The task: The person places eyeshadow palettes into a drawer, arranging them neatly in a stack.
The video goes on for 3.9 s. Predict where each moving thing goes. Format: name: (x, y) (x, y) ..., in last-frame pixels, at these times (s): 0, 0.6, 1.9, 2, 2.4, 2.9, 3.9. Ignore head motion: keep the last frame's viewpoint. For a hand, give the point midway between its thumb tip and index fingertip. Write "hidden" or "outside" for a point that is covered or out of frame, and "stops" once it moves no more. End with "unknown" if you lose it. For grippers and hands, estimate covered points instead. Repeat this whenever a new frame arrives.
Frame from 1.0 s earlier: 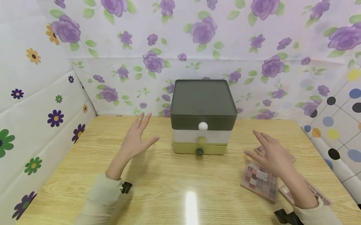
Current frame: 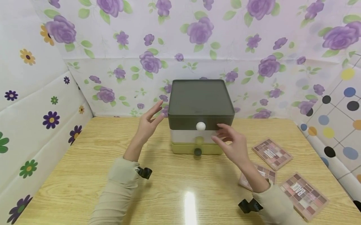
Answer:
dark green drawer with white knob: (201, 122) (201, 122) (202, 126) (202, 127) (202, 129) (203, 132) (203, 136)
left hand: (161, 108) (169, 110) stops
right hand: (212, 132) (198, 129) (199, 134) (199, 135) (200, 138) (200, 143) (199, 150)

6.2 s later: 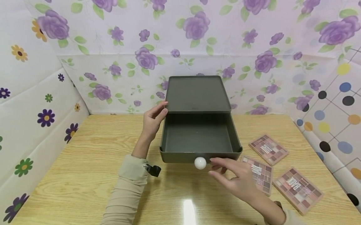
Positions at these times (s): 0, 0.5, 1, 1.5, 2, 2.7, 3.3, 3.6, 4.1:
pink eyeshadow palette: (256, 176) (256, 176) (256, 176) (256, 176) (256, 176) (255, 176) (254, 175) (253, 173) (255, 165)
right hand: (208, 165) (226, 171) (237, 168) (248, 166) (257, 172) (254, 179) (254, 175) (255, 173) (257, 166)

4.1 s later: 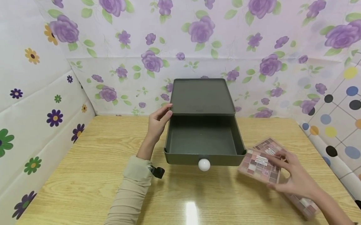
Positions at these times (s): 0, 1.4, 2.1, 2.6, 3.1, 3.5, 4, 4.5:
pink eyeshadow palette: (260, 167) (275, 141) (264, 134) (249, 131) (233, 129) (220, 130) (206, 133) (196, 138)
right hand: (262, 169) (280, 147) (268, 141) (255, 137) (238, 135) (225, 134) (212, 135) (202, 139)

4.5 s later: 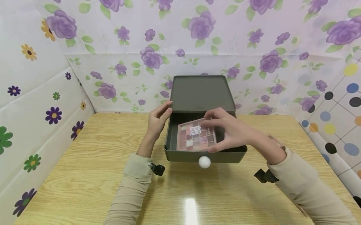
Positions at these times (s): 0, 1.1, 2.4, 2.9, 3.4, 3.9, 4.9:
pink eyeshadow palette: (196, 136) (188, 140) stops
right hand: (202, 137) (197, 136) (231, 134) (245, 136) (252, 135) (256, 137) (267, 142)

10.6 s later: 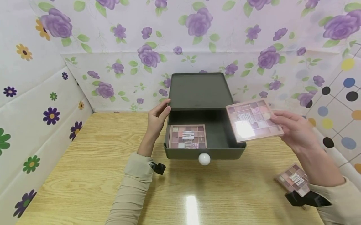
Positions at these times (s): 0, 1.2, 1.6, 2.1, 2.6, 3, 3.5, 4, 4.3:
pink eyeshadow palette: (254, 121) (216, 126) (211, 126) (204, 131) (191, 133) (188, 134) stops
right hand: (264, 116) (224, 118) (218, 119) (214, 122) (203, 127) (199, 129) (204, 130) (220, 130) (237, 130)

